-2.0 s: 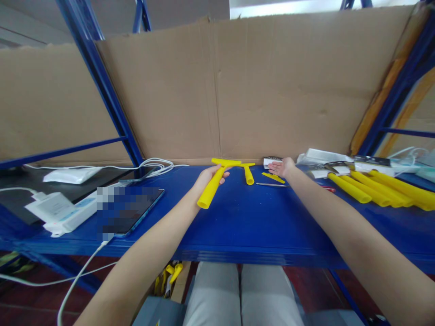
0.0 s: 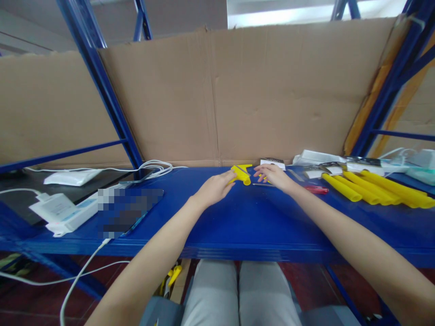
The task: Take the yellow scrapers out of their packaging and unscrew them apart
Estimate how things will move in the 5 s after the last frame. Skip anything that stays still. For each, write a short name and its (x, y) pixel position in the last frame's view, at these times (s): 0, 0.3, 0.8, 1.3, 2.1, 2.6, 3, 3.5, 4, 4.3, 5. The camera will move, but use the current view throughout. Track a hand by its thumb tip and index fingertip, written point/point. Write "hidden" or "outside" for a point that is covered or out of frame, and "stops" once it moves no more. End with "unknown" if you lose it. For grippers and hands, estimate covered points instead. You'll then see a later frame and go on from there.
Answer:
yellow T-shaped scraper handle: (233, 179) (237, 184) (239, 185) (239, 185) (238, 188) stops
yellow clamp plate: (241, 173) (242, 182) (244, 183) (243, 182) (263, 160) (268, 165) (266, 173) (272, 168) (276, 169) (278, 173) hidden
yellow clamp plate: (267, 179) (267, 179) (267, 179) (267, 179) (267, 179) (267, 179) (267, 179) (267, 179) (267, 179) (267, 179) (259, 181)
left hand: (235, 186)/(240, 180) (234, 192)/(241, 192) (235, 194)/(244, 192) (234, 193)/(241, 187) stops
right hand: (258, 170)/(252, 171) (246, 181)/(246, 183) (243, 189)/(243, 186) (244, 186)/(250, 186) (266, 163)/(272, 164) (274, 166)/(276, 167) (271, 169)/(273, 170) (275, 164)/(276, 159) (275, 163)/(274, 161) (267, 167)/(270, 168) (256, 179)/(264, 180)

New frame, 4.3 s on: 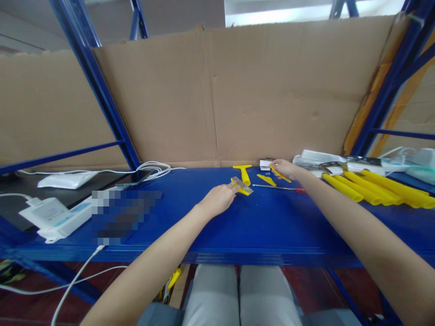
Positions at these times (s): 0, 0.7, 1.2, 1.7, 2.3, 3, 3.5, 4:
yellow clamp plate: (279, 174) hidden hidden hidden (267, 172) stops
metal scraper blade: (243, 186) (243, 185) (243, 186) (243, 186) (244, 186) (243, 185) (248, 184) (253, 189)
left hand: (233, 194)/(242, 187) (234, 194)/(242, 188) (235, 194)/(242, 188) (235, 194)/(243, 189) (234, 194)/(243, 188) (235, 194)/(243, 187) (237, 195)/(235, 190) (238, 197)/(235, 193)
right hand: (267, 167)/(269, 169) (255, 180)/(264, 180) (259, 181)/(262, 179) (261, 175)/(264, 174) (260, 165)/(260, 168) (260, 169)/(259, 171) (265, 171)/(264, 172) (244, 183)/(251, 190)

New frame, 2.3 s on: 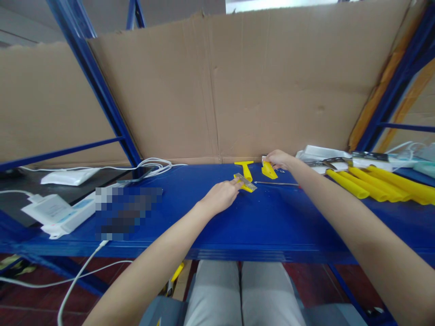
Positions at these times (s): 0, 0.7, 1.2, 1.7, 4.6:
yellow T-shaped scraper handle: (243, 187) (243, 186) (241, 186) (243, 188) (221, 194)
metal scraper blade: (246, 182) (246, 182) (250, 181) (255, 185) hidden
left hand: (236, 190)/(245, 185) (237, 191)/(245, 183) (239, 191)/(237, 186) (240, 193)/(237, 190) (238, 179)/(232, 176)
right hand: (262, 161)/(263, 164) (262, 165)/(261, 168) (267, 167)/(266, 168) (247, 180)/(253, 187) unknown

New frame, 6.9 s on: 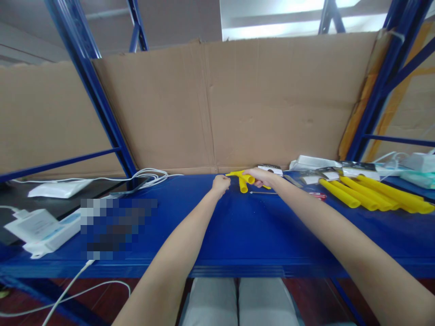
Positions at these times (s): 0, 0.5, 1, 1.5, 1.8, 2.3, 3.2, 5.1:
yellow T-shaped scraper handle: (242, 183) (238, 182) (239, 178) (238, 180) (232, 182) (220, 184) (216, 186) (218, 181)
yellow T-shaped scraper handle: (249, 178) (249, 178) (244, 180) (220, 181) (201, 182) (198, 181) (198, 181) (199, 184)
left hand: (229, 180)/(231, 183) (228, 181)/(231, 182) (247, 186)/(244, 184) (223, 189)/(218, 188) (209, 188)/(207, 190) (204, 187)/(202, 186) (206, 183)/(200, 179) (223, 182)/(221, 178)
right hand: (243, 174)/(246, 177) (241, 172)/(242, 177) (244, 172)/(245, 178) (237, 175)/(238, 182) (230, 174)/(232, 183) (220, 179)/(221, 185) (217, 177)/(222, 181) unknown

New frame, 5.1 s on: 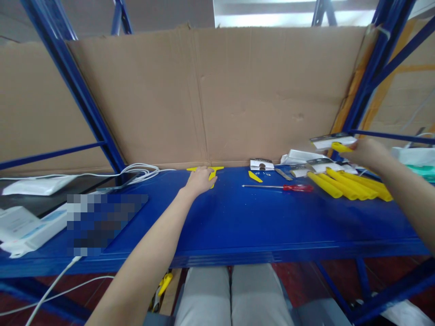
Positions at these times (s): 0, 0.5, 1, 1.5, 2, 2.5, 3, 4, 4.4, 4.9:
yellow scraper with blade: hidden (267, 155) (243, 181) (232, 191) (224, 195) (228, 196) (230, 192) (224, 182) (229, 177) (225, 173)
black and white packaging card: hidden (252, 150) (226, 161) (219, 164) (227, 168) (229, 166) (235, 162) (227, 164) (228, 163) (225, 161)
left hand: (215, 176)/(214, 172) (239, 174)/(246, 176) (229, 166)/(234, 166) (219, 165)/(225, 164) (224, 168)/(232, 171) (232, 176)/(237, 173) (235, 174)/(240, 178) (226, 172)/(233, 169) (227, 167)/(232, 169) (225, 162)/(222, 162)

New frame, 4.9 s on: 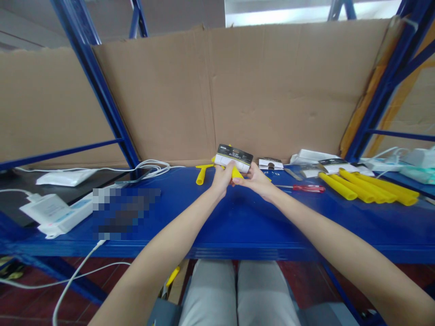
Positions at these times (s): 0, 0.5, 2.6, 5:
yellow scraper with blade: (234, 171) (234, 168) (224, 171) hidden
black and white packaging card: (234, 158) (236, 157) (226, 173) (229, 173)
left hand: (235, 160)/(231, 159) (235, 160)/(226, 158) (218, 152)/(226, 157) unknown
right hand: (232, 180)/(237, 163) (236, 175)/(240, 160) (236, 174)/(232, 171) (237, 174)/(233, 175)

